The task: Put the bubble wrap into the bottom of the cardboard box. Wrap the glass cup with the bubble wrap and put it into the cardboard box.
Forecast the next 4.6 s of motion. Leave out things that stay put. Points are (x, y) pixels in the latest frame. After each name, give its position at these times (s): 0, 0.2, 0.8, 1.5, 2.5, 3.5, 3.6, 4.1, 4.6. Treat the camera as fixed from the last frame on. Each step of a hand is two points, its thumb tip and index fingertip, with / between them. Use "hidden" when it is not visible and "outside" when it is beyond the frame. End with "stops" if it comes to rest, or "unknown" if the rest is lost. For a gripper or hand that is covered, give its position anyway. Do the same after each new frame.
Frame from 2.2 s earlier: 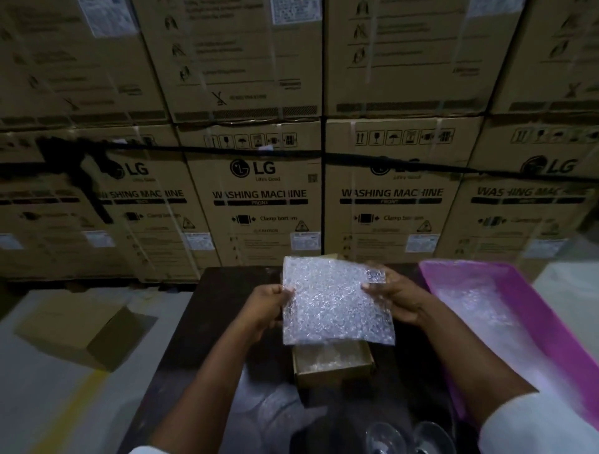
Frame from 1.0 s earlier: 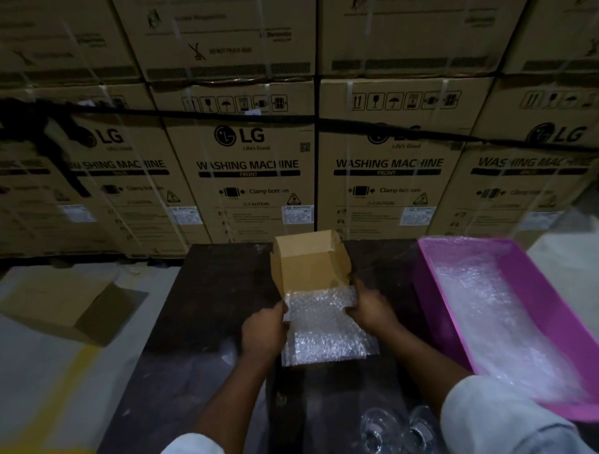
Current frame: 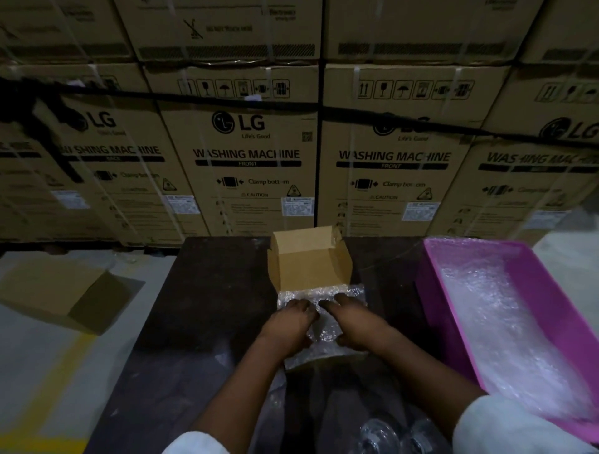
bubble wrap piece: (508, 332) (508, 332) (508, 332) (508, 332) (508, 332) (508, 332) (508, 332) (511, 342) (568, 307)
left hand: (304, 339)/(313, 311) (305, 343)/(312, 312) (309, 338)/(312, 310) (306, 327)/(312, 310) (302, 328)/(308, 312) (476, 292)/(471, 285) (472, 299)/(471, 288) (458, 286)/(453, 275) (501, 258)/(521, 230)
right hand: (339, 338)/(321, 299) (339, 337)/(320, 301) (339, 337)/(317, 307) (334, 319)/(320, 311) (343, 336)/(322, 313) (479, 298)/(479, 270) (472, 302)/(470, 271) (480, 298)/(474, 276) (544, 262)/(536, 241)

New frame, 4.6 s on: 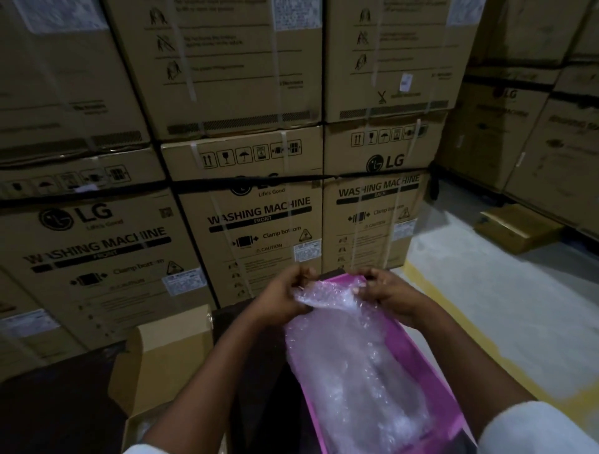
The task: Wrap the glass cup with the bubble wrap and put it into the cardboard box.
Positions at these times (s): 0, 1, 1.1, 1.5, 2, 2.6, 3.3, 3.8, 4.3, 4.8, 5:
bubble wrap piece: (344, 351) (294, 347) (285, 362) (274, 385) (206, 446) (120, 414) (66, 444) (51, 446) (40, 411) outside (60, 443)
left hand: (314, 307)/(317, 278) (236, 264)/(238, 263) (218, 255)/(220, 249) (135, 216)/(202, 234) (171, 286)/(160, 281) (113, 301)/(139, 285) (75, 318)/(108, 275) outside/(66, 298) (77, 288)/(85, 273) outside/(85, 249) (43, 369)/(100, 261)
right hand: (352, 296)/(349, 276) (344, 253)/(336, 241) (353, 262)/(343, 251) (364, 254)/(351, 245) (323, 268)/(324, 235) (282, 253)/(277, 228) (250, 294)/(250, 284) (244, 255)/(253, 236) (223, 280)/(238, 253) (241, 263)/(244, 254) (242, 267)/(245, 258)

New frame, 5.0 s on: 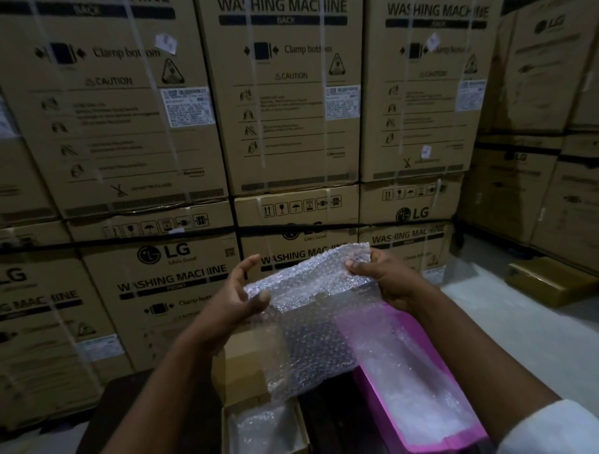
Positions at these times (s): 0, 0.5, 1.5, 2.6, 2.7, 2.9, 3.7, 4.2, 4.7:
bubble wrap piece: (314, 309) (309, 302) (296, 307) (290, 294) (289, 294) (290, 294) (280, 303) (281, 298) (278, 292)
left hand: (276, 295)/(267, 257) (265, 290)/(263, 289) (252, 281)/(254, 288) (245, 287)/(235, 263) (241, 288)/(238, 271) (241, 288)/(244, 276) (230, 276)/(224, 295) (236, 305)/(237, 298) (234, 304)/(232, 296)
right hand: (346, 265)/(345, 261) (351, 270)/(344, 259) (343, 272)/(341, 262) (331, 273)/(322, 245) (330, 273)/(321, 253) (328, 264)/(323, 256) (335, 249)/(327, 268) (328, 281)/(321, 269) (322, 285)/(311, 270)

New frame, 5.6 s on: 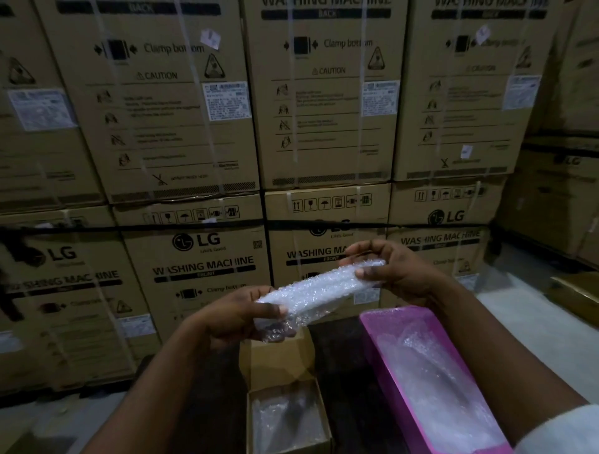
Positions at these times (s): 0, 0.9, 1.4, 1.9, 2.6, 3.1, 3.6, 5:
bubble wrap piece: (318, 294) (316, 266) (318, 254) (325, 275) (324, 288) (316, 262) (328, 284) outside
left hand: (288, 312)/(292, 304) (304, 269)/(275, 231) (311, 261)/(311, 252) (306, 252)/(313, 251) (328, 289)/(327, 273) (318, 263)/(314, 252) (331, 305)/(324, 290) outside
right hand: (360, 277)/(349, 257) (320, 274)/(321, 257) (328, 258)/(325, 253) (328, 259)/(324, 254) (337, 259)/(331, 259) (329, 281)/(327, 250) (338, 305)/(334, 282) outside/(366, 445)

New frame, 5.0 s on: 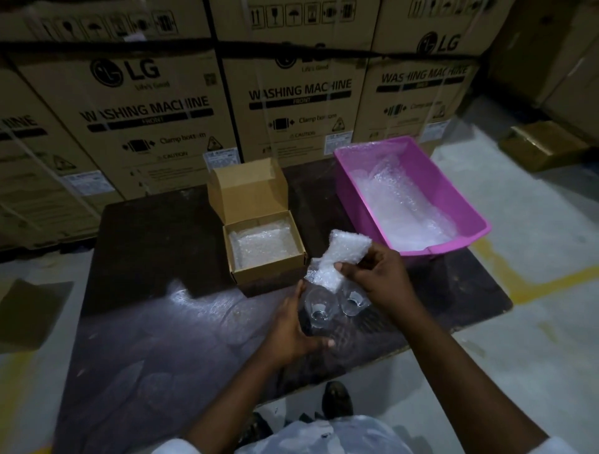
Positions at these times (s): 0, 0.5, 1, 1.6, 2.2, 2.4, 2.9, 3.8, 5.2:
bubble wrap piece: (337, 259) (335, 263) (288, 258) (270, 244) (263, 252) (259, 255) (243, 255) (236, 257) (253, 254)
clear glass cup: (319, 308) (319, 310) (289, 269) (270, 262) (265, 262) (261, 264) (247, 261) (234, 253) (253, 256)
left hand: (337, 341)/(303, 280) (338, 320)/(322, 301) (311, 263)/(294, 246) (295, 265)/(267, 241) (284, 270)/(261, 246) (281, 270)/(257, 252) (268, 265)/(244, 244) (262, 258)/(229, 239) (243, 245)/(241, 233)
right hand: (336, 266)/(340, 246) (333, 269)/(336, 248) (312, 260)/(293, 238) (279, 242)/(268, 228) (264, 243)/(252, 231) (257, 245)/(246, 231) (238, 245)/(224, 238) (247, 208)/(239, 181) (240, 230)/(252, 232)

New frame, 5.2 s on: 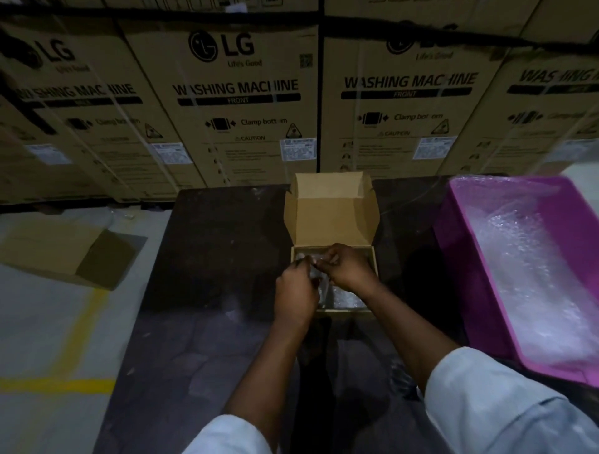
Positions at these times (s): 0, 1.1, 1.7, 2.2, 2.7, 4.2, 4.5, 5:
bubble wrap piece: (319, 286) (331, 276) (314, 279) (314, 279) (314, 279) hidden hidden hidden
clear glass cup: (319, 289) (328, 280) (313, 281) (313, 281) (313, 281) hidden hidden hidden
bubble wrap sheet: (535, 281) (535, 281) (535, 281) (535, 281) (531, 300) outside outside hidden
left hand: (311, 279)/(312, 262) (325, 280)/(325, 264) (499, 229)/(492, 230) (501, 244)/(493, 220) (495, 217)/(491, 220) (562, 203)/(537, 170) (568, 145)/(569, 144) outside
right hand: (311, 259)/(325, 263) (348, 274)/(341, 257) (542, 219)/(534, 210) (516, 239)/(519, 206) (499, 241)/(493, 215) (596, 181)/(596, 188) outside outside

